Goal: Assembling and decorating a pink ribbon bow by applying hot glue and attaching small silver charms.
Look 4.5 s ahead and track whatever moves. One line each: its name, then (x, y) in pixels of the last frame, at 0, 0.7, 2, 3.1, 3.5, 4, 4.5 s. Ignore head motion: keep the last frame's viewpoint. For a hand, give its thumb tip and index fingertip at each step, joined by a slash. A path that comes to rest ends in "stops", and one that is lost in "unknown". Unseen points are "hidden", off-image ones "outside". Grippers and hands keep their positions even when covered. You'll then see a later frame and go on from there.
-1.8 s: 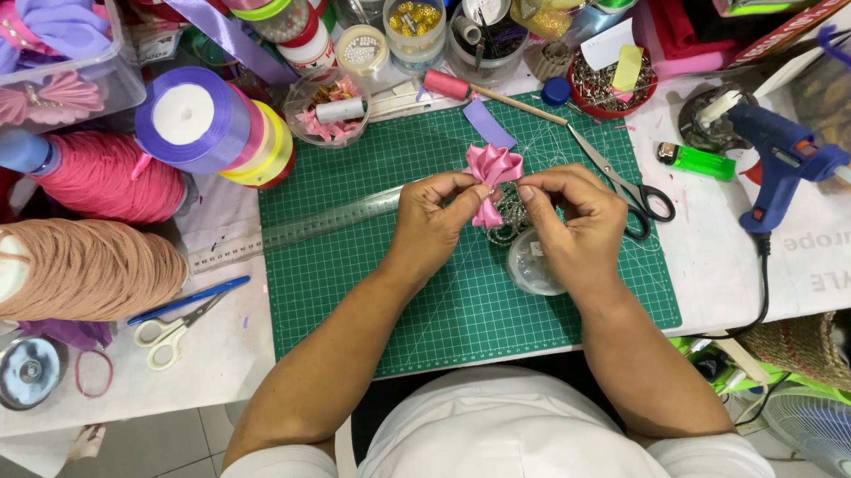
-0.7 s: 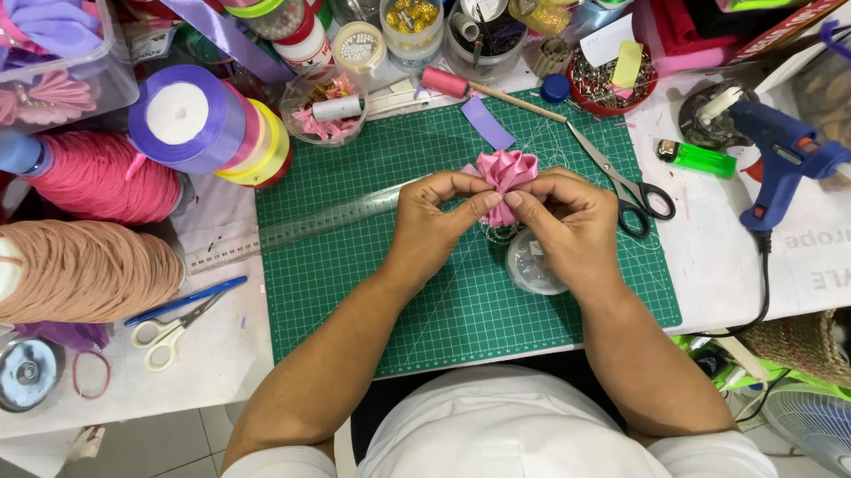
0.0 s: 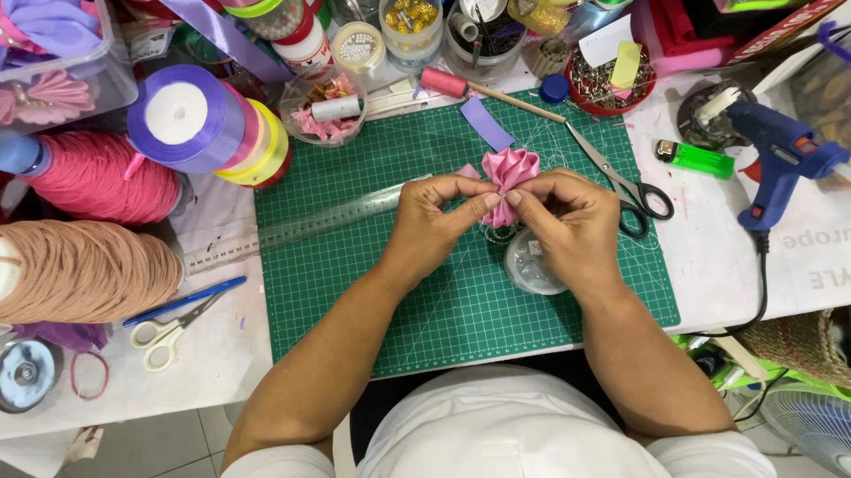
blue hot glue gun: (781, 150) (781, 150) (781, 150) (758, 246) (617, 270) (591, 250) (587, 250)
left hand: (499, 198)/(500, 187) (501, 200)/(503, 191) (497, 199)/(498, 183) (499, 211)/(496, 178) (495, 210)/(487, 164) stops
right hand: (506, 192)/(511, 199) (517, 195)/(511, 200) (719, 233)/(729, 230) (724, 264)/(727, 245) (602, 289)/(605, 274) (581, 272)/(596, 257) (583, 262)/(592, 284)

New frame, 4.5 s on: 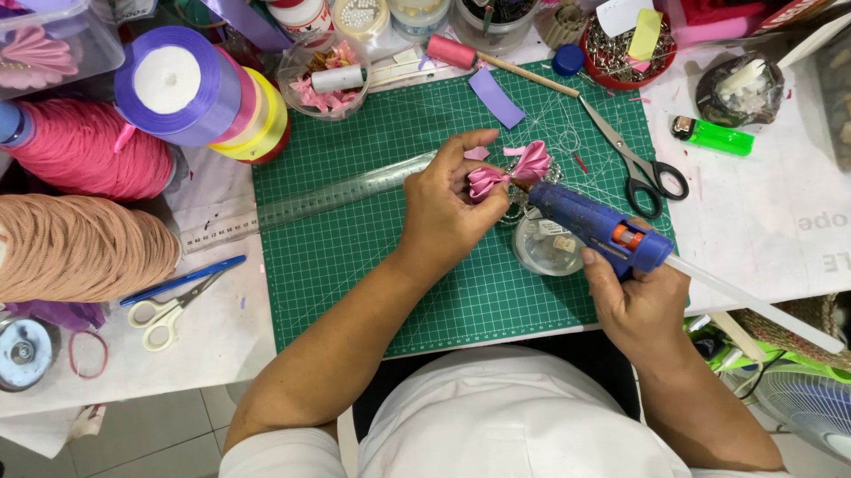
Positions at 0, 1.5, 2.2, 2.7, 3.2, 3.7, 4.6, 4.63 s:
blue hot glue gun: (604, 230) (604, 230) (604, 228) (604, 228) (606, 231) (829, 142) (807, 125) (807, 125)
right hand: (593, 243)/(601, 265) (594, 246)/(607, 254) (590, 248)/(606, 245) (594, 245)/(606, 244) (595, 257)/(610, 257) (804, 167)/(824, 165) (596, 218)/(611, 180) (578, 214)/(588, 169)

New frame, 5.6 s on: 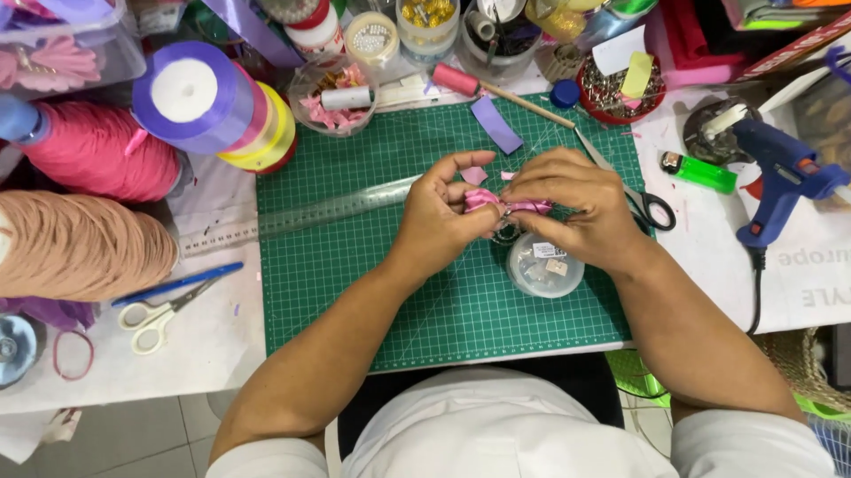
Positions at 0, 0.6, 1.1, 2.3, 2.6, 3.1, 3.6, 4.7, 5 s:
pink satin ribbon bow: (505, 204) (503, 204) (509, 193) (509, 198) (505, 192) (426, 148) (426, 147) (415, 151) (415, 151)
bunch of silver bead chain: (508, 228) (508, 228) (508, 228) (508, 228) (508, 228) (518, 230) (545, 187) (647, 116) (601, 140)
clear round container of gold beads: (427, 21) (427, 21) (427, 21) (427, 21) (427, 21) (427, 21) (427, 21) (439, 91) (452, 255)
left hand: (493, 213)/(492, 161) (492, 213)/(487, 160) (497, 207)/(482, 147) (499, 214)/(473, 153) (493, 207)/(472, 147) (423, 156)/(407, 123) (436, 135)/(432, 111) (410, 98)/(404, 118) (438, 293)/(431, 276)
right hand: (502, 217)/(501, 204) (505, 218)/(505, 201) (513, 203)/(510, 164) (508, 211)/(515, 176) (522, 194)/(522, 156) (535, 233)/(507, 188) (545, 170)/(535, 152) (621, 122)/(629, 107) (588, 140)/(594, 114)

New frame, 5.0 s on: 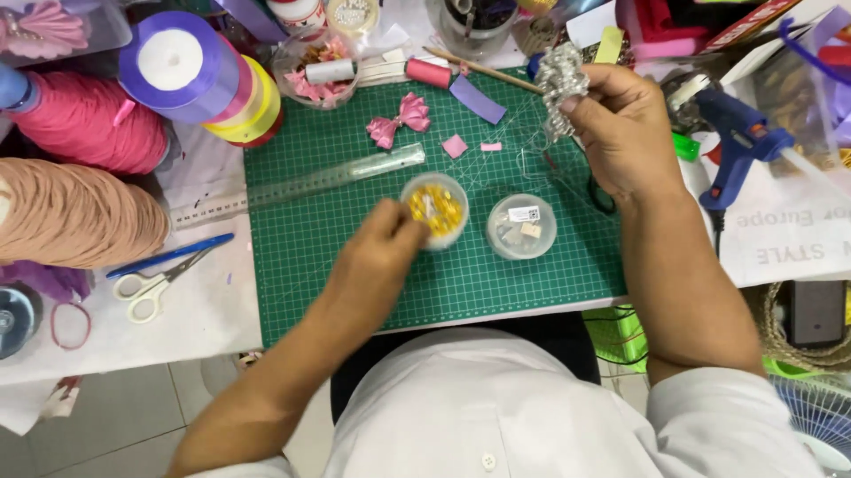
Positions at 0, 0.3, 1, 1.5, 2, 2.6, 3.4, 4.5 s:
bunch of silver bead chain: (561, 88) (445, 185) (444, 188) (458, 202) (454, 194) (453, 191) (452, 184) (444, 191)
clear round container of gold beads: (433, 210) (432, 222) (442, 191) (452, 193) (451, 184) (449, 181) (449, 175) (444, 191)
needle with thin white thread: (536, 157) (536, 157) (536, 157) (536, 157) (540, 155) (543, 151) (539, 149) (555, 114)
left hand: (422, 251)/(415, 234) (443, 265)/(412, 220) (426, 219)/(433, 181) (452, 202)/(445, 200) (470, 213)/(458, 208) (454, 199)/(459, 203) (479, 216)/(462, 201) (544, 108)/(553, 94)
right hand: (561, 103)/(566, 77) (445, 198)/(440, 171) (441, 220)/(433, 209) (620, 191)/(613, 180) (618, 232)/(619, 224) (565, 147)/(559, 143) (547, 166)/(553, 169) (568, 112)/(560, 123)

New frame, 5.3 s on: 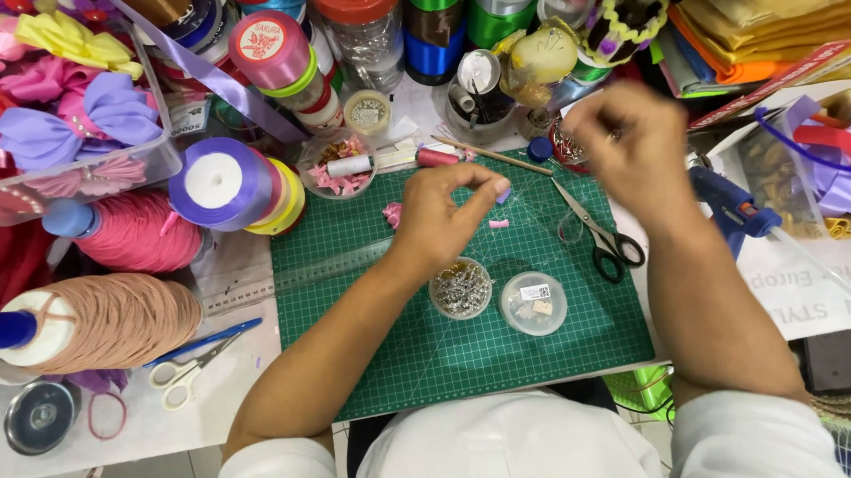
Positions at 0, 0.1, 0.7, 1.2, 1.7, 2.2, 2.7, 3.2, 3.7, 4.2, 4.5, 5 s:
clear round container of gold beads: (460, 288) (460, 288) (460, 288) (460, 288) (461, 287) (461, 296) (461, 294) (461, 292) (454, 293) (488, 345) (489, 332) (497, 338)
clear lidded container with QR label: (533, 304) (533, 304) (533, 304) (533, 304) (536, 295) (466, 292) (465, 286) (461, 285) (458, 285) (495, 340) (497, 325) (509, 333)
needle with thin white thread: (558, 186) (550, 151) (523, 136) (519, 193) (508, 202) (508, 202) (508, 202) hidden hidden hidden hidden hidden
left hand: (504, 183)/(507, 188) (490, 188)/(499, 193) (434, 280)/(440, 279) (438, 322)/(415, 263) (485, 334)/(431, 257) (481, 325)/(437, 258) (478, 322)/(439, 261) (479, 320)/(441, 260) (481, 322)/(442, 259) (503, 387)/(480, 310) (509, 378)/(478, 295) (511, 384)/(489, 303)
right hand: (576, 118)/(567, 126) (616, 57)/(608, 68) (574, 39)/(572, 43) (613, 88)/(615, 90) (526, 325)/(523, 265) (468, 328)/(441, 270) (473, 319)/(440, 266) (476, 317)/(430, 273) (468, 335)/(452, 253) (500, 379)/(473, 287) (486, 388)/(499, 247) (498, 383)/(490, 259)

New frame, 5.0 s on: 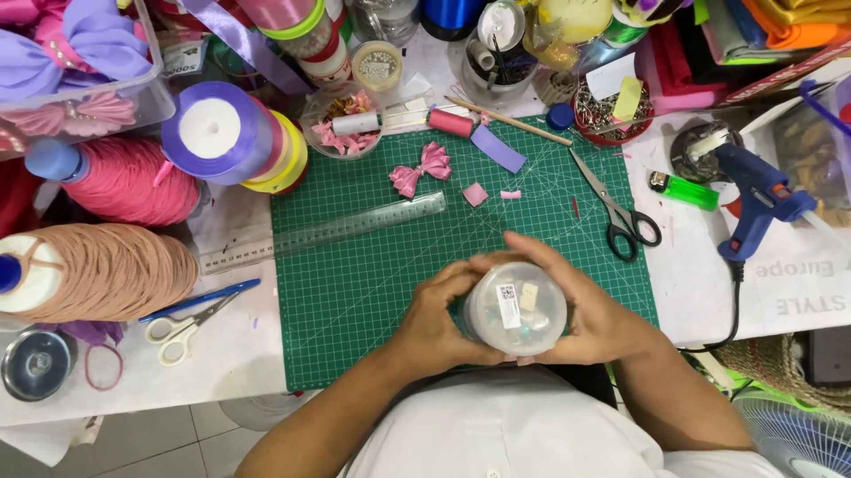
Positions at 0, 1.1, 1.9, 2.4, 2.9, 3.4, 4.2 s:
pink satin ribbon bow: (420, 170) (420, 170) (425, 168) (421, 156) (484, 161) (451, 168) (447, 194)
clear round container of gold beads: (504, 313) (485, 284) (425, 34) (428, 54) (435, 69) stops
clear lidded container with QR label: (517, 308) (489, 276) (421, 17) (432, 20) (434, 41) stops
left hand: (515, 360)/(497, 277) (497, 317)/(464, 240) (419, 200)/(410, 156) (409, 180)/(410, 149) (469, 181)/(470, 144) (444, 175)/(436, 150) (447, 202)/(449, 182)
right hand: (503, 359)/(503, 230) (480, 314)/(485, 223) (406, 43)/outside (414, 47)/outside (502, 177)/(496, 163) (497, 180)/(495, 172) (490, 197)/(494, 189)

